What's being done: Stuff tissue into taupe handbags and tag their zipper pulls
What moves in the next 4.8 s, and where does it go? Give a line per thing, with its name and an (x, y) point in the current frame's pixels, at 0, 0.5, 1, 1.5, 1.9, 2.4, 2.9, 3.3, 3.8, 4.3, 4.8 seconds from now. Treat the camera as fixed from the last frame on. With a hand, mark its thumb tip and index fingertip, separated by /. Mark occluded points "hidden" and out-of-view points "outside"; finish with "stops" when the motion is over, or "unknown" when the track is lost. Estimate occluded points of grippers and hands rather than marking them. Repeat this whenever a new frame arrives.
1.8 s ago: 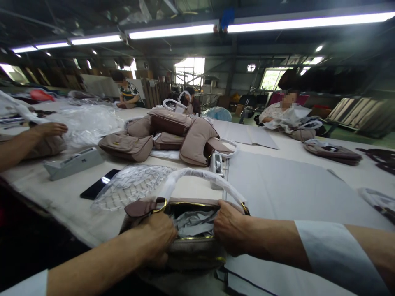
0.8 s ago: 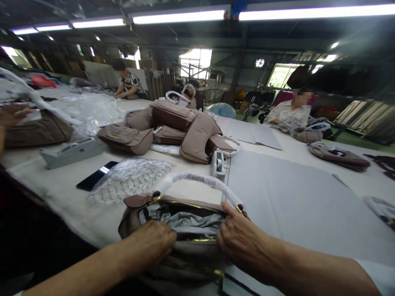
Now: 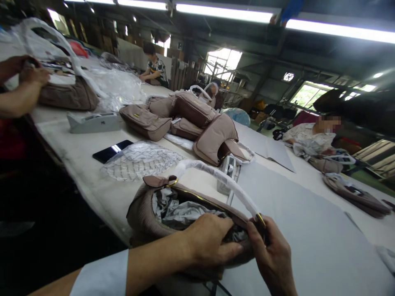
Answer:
taupe handbag with white-wrapped handle: (185, 229) (189, 231) (191, 234) (188, 232) (206, 233) (191, 228) (190, 224) (190, 227) (191, 229) (184, 224) (179, 218)
left hand: (243, 250)/(237, 240) (250, 241)/(255, 245) (258, 227)/(244, 233) (240, 229)/(240, 230) (186, 206)/(190, 208) (163, 178)/(165, 180) (154, 171)/(156, 175) (155, 173)/(154, 175) (157, 179)/(155, 180) (158, 181)/(154, 184) (157, 168)/(158, 172)
right hand: (249, 224)/(249, 226) (265, 224)/(254, 218) (261, 233)/(253, 222) (254, 221)/(250, 220) (266, 210)/(263, 215) (236, 212)/(237, 216) (231, 216)/(230, 225) (232, 213)/(231, 221) (234, 223)/(233, 235) (228, 225)/(221, 233) (203, 235)/(200, 241)

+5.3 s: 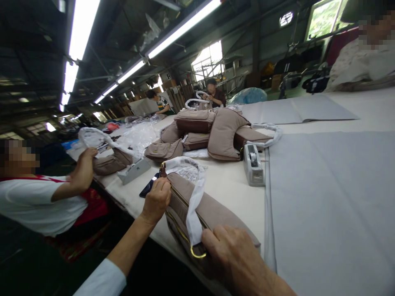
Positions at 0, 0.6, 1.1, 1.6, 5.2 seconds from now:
taupe handbag with white-wrapped handle: (201, 224) (199, 224) (193, 211) (225, 211) hidden
left hand: (169, 188)/(172, 191) (165, 189)/(169, 192) (152, 186)/(152, 194) (171, 228)/(169, 211) (184, 203)/(188, 202)
right hand: (211, 245)/(209, 251) (214, 235)/(210, 242) (214, 220)/(209, 218) (250, 242)/(235, 216) unknown

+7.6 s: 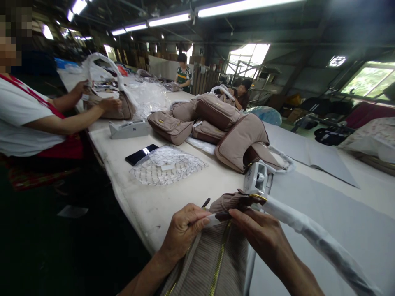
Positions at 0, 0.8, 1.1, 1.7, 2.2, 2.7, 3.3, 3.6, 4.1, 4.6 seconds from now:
taupe handbag with white-wrapped handle: (215, 255) (221, 255) (217, 251) (214, 248) (215, 248) (221, 246) (219, 243) (221, 244) (217, 245) (216, 244)
small white paper zipper-pull wrap: (211, 220) (220, 209) (213, 209) (208, 207) (209, 204) (211, 206) (210, 207) (211, 207) (210, 207) (207, 206)
left hand: (209, 219)/(214, 216) (227, 209)/(231, 212) (220, 210)/(219, 209) (212, 208)/(215, 210) (214, 204)/(215, 205) (218, 205)/(217, 210) (214, 207)/(215, 206) (215, 207)/(217, 207) (220, 208)/(217, 205) (213, 206)/(214, 208)
right hand: (243, 219)/(231, 212) (237, 214)/(228, 201) (235, 209)/(229, 207) (224, 209)/(218, 209) (224, 205)/(218, 202) (225, 206)/(216, 200) (228, 208)/(220, 201) (230, 210)/(222, 201) (229, 210)/(221, 202) (222, 204)/(213, 202)

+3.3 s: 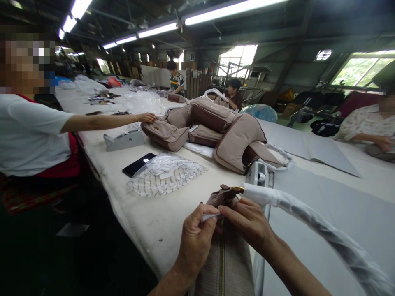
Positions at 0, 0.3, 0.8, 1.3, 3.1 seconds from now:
taupe handbag with white-wrapped handle: (223, 257) (226, 257) (221, 258) (221, 257) (223, 273)
small white paper zipper-pull wrap: (210, 217) (212, 216) (211, 216) (208, 216) (218, 215)
left hand: (215, 216)/(217, 215) (217, 216)/(218, 215) (221, 217)/(218, 214) (214, 215)/(215, 217) (219, 217)/(217, 224)
right hand: (230, 216)/(221, 209) (232, 218)/(223, 209) (231, 217)/(222, 210) (223, 212)/(214, 211) (247, 217)/(243, 207)

